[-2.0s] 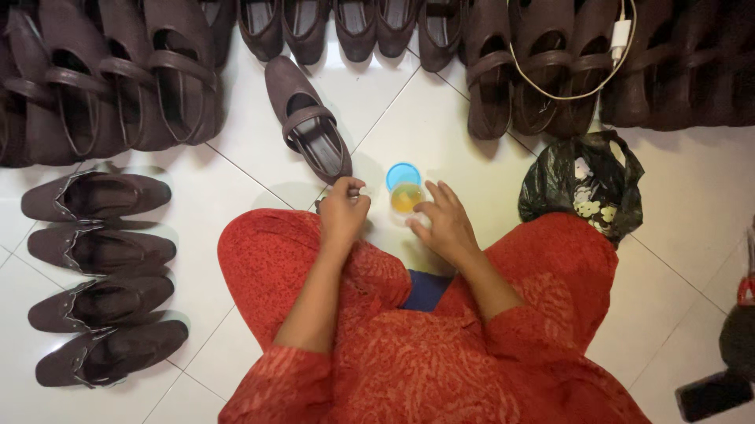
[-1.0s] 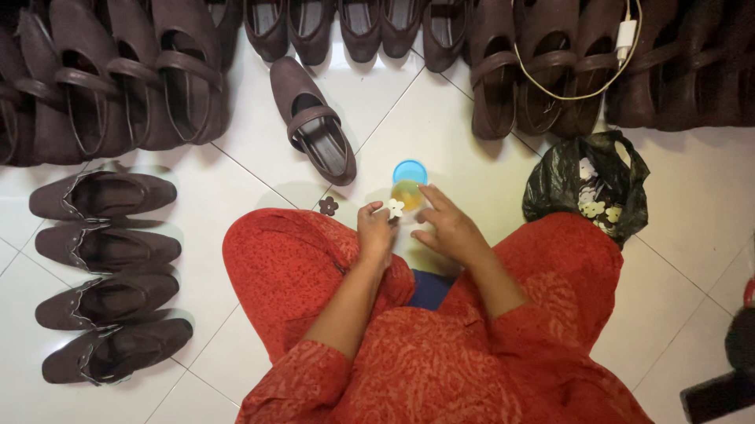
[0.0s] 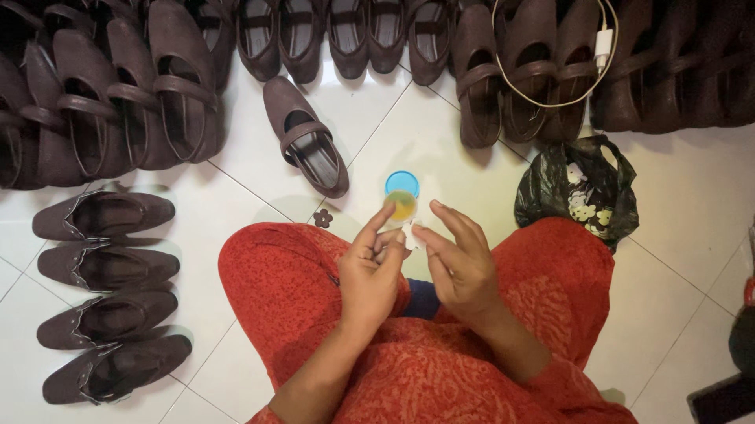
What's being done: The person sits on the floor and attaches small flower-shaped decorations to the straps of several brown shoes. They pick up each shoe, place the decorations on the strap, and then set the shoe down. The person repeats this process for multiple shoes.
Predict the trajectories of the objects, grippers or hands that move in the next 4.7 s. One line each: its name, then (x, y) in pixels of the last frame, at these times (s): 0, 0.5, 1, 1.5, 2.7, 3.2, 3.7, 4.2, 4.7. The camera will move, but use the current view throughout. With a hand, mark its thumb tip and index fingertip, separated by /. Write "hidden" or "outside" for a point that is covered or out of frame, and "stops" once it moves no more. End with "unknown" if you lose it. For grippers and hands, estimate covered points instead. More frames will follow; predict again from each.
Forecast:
brown strap shoe: (304, 137) (304, 137) (304, 137) (304, 137) (308, 126) (371, 226) (366, 235) stops
brown flower decoration with white back: (409, 236) (409, 236) (410, 232) (415, 237) (437, 216) (377, 267) (384, 276) (383, 273) (378, 278)
left hand: (402, 238)/(392, 206) (398, 235)/(382, 200) (394, 232)/(374, 199) (396, 235)/(386, 201) (331, 125)/(317, 121) (358, 281)/(369, 252) (391, 292)/(372, 288) (389, 281)/(377, 276) (383, 283)/(372, 283)
right hand: (433, 249)/(417, 228) (434, 253)/(411, 232) (433, 249)/(410, 232) (457, 236)/(466, 200) (454, 219)/(476, 173) (401, 261)/(405, 195) (408, 271)/(418, 207) (405, 272)/(412, 210) (397, 276)/(401, 220)

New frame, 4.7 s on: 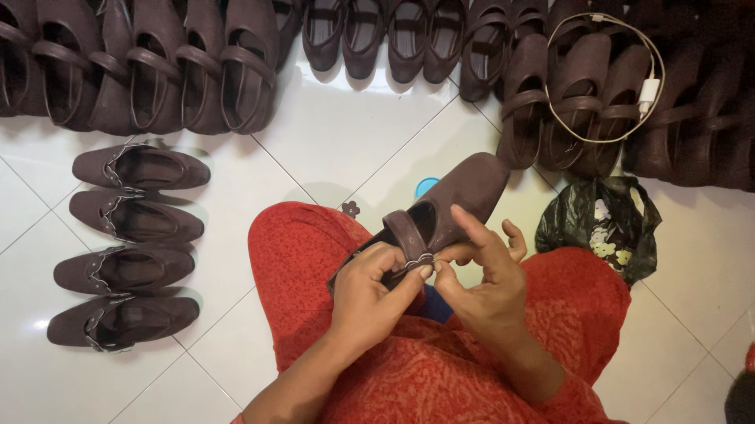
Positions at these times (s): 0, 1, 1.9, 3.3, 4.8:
brown strap shoe: (425, 221) (411, 215) (429, 207) (323, 249) (280, 250)
brown flower decoration with white back: (420, 265) (398, 232) (411, 241) (326, 215) (261, 223)
left hand: (424, 270)/(411, 270) (400, 238)/(403, 239) (420, 242)/(420, 243) (325, 285)/(313, 285) (298, 285)/(278, 273)
right hand: (437, 267)/(454, 213) (486, 241)/(522, 192) (447, 262)/(499, 205) (392, 221)/(390, 166) (353, 189)/(337, 145)

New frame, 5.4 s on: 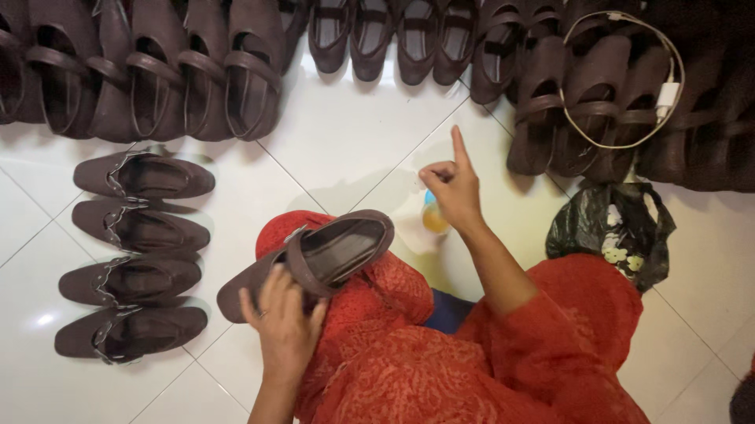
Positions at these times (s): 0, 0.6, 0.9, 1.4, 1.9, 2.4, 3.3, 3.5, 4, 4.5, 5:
brown flower decoration with white back: hidden (438, 255) (428, 255) (423, 246) (420, 242) (452, 245) (488, 252) (486, 254) (486, 255) (485, 283) (483, 262)
left hand: (324, 305)/(299, 289) (437, 250)/(437, 250) (431, 246)/(431, 238) (428, 238)/(428, 228) (422, 237)/(422, 222) (448, 248)/(444, 219) (492, 256)/(474, 201) (491, 255)/(474, 203) (480, 257)/(462, 207) (470, 279)/(462, 237) (361, 304)/(352, 298)
right hand: (420, 172)/(456, 122) (462, 241)/(492, 205) (432, 234)/(439, 209) (423, 231)/(433, 208) (427, 239)/(441, 230) (493, 262)/(480, 250) (527, 271)/(523, 246) (530, 271)/(522, 247) (565, 275)/(583, 257) (508, 291)/(567, 270) (498, 272)/(543, 223)

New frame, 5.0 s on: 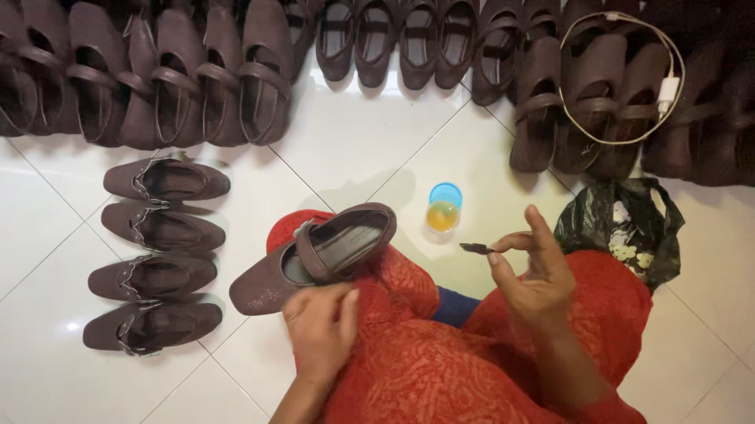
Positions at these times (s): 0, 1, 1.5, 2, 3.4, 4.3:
brown strap shoe: (314, 259) (422, 247) (429, 252) (431, 250) (428, 247) (436, 252)
brown flower decoration with white back: (304, 226) hidden hidden hidden (433, 212) (443, 221)
brown flower decoration with white back: (475, 249) (443, 274) (447, 273) (449, 270) (448, 281) (456, 281)
left hand: (359, 290)/(350, 284) (444, 304)/(422, 265) (461, 290)/(430, 273) (460, 284)/(436, 270) (456, 289)/(438, 279) (454, 285)/(444, 279)
right hand: (490, 257)/(530, 207) (463, 278)/(477, 221) (471, 281)/(488, 228) (472, 278)/(489, 225) (462, 285)/(495, 219) (457, 294)/(486, 219)

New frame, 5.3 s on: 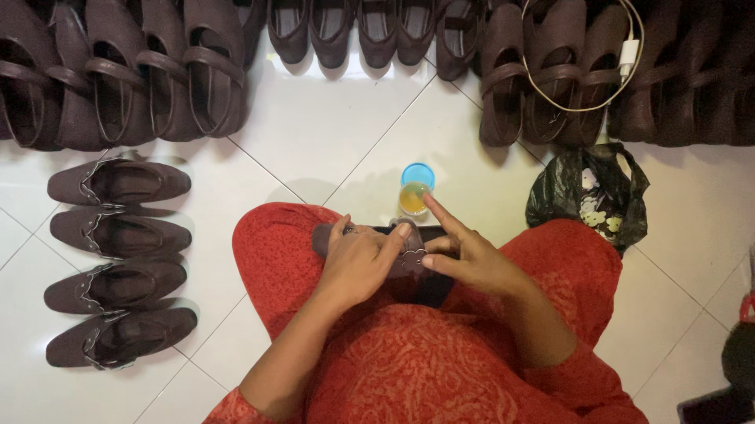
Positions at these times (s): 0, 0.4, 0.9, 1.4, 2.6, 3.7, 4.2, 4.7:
brown strap shoe: (399, 250) (397, 250) (398, 244) (398, 232) (353, 128) stops
brown flower decoration with white back: (414, 258) (414, 257) (416, 252) (411, 246) (368, 148) stops
small clear cup of yellow glue: (414, 199) (414, 199) (414, 199) (414, 199) (414, 199) (436, 198) (441, 198) (428, 194)
left hand: (402, 228)/(389, 265) (407, 228)/(392, 265) (407, 225)/(395, 262) (411, 243)/(391, 234) (362, 233)/(342, 220) (448, 216)/(422, 170) (459, 206)/(444, 165) (457, 198)/(430, 158)
right hand: (427, 261)/(428, 197) (418, 263)/(425, 196) (416, 255)/(437, 183) (449, 233)/(497, 169) (449, 219)/(481, 168) (576, 208)/(631, 144) (580, 215)/(627, 151) (598, 195)/(663, 152)

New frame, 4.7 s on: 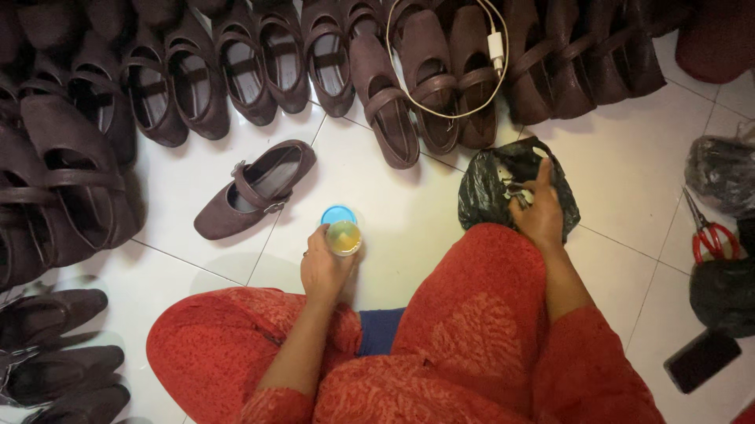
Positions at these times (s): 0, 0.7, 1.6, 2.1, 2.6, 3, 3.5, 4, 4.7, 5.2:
bunch of brown and white flower decorations: (519, 194) (521, 177) (400, 226) (390, 222) stops
brown flower decoration with white back: hidden hidden hidden hidden hidden (352, 262) (280, 252) (283, 253) (312, 253) (346, 298)
left hand: (365, 241)/(324, 210) (351, 315)/(340, 310) (361, 292)/(354, 287) (360, 306)/(346, 309) (341, 272)/(336, 277) (339, 265)/(338, 245) (280, 236)/(285, 226) (283, 236)/(287, 225) (303, 258)/(293, 230) (334, 310)/(308, 261)
right hand: (507, 195)/(550, 139) (511, 169)/(546, 137) (382, 217)/(378, 157) (400, 212)/(412, 156) (384, 229)/(356, 175) (349, 262)/(359, 195) (314, 262)/(312, 235) (304, 272)/(313, 246) (345, 274)/(335, 268) (363, 311)/(345, 299)

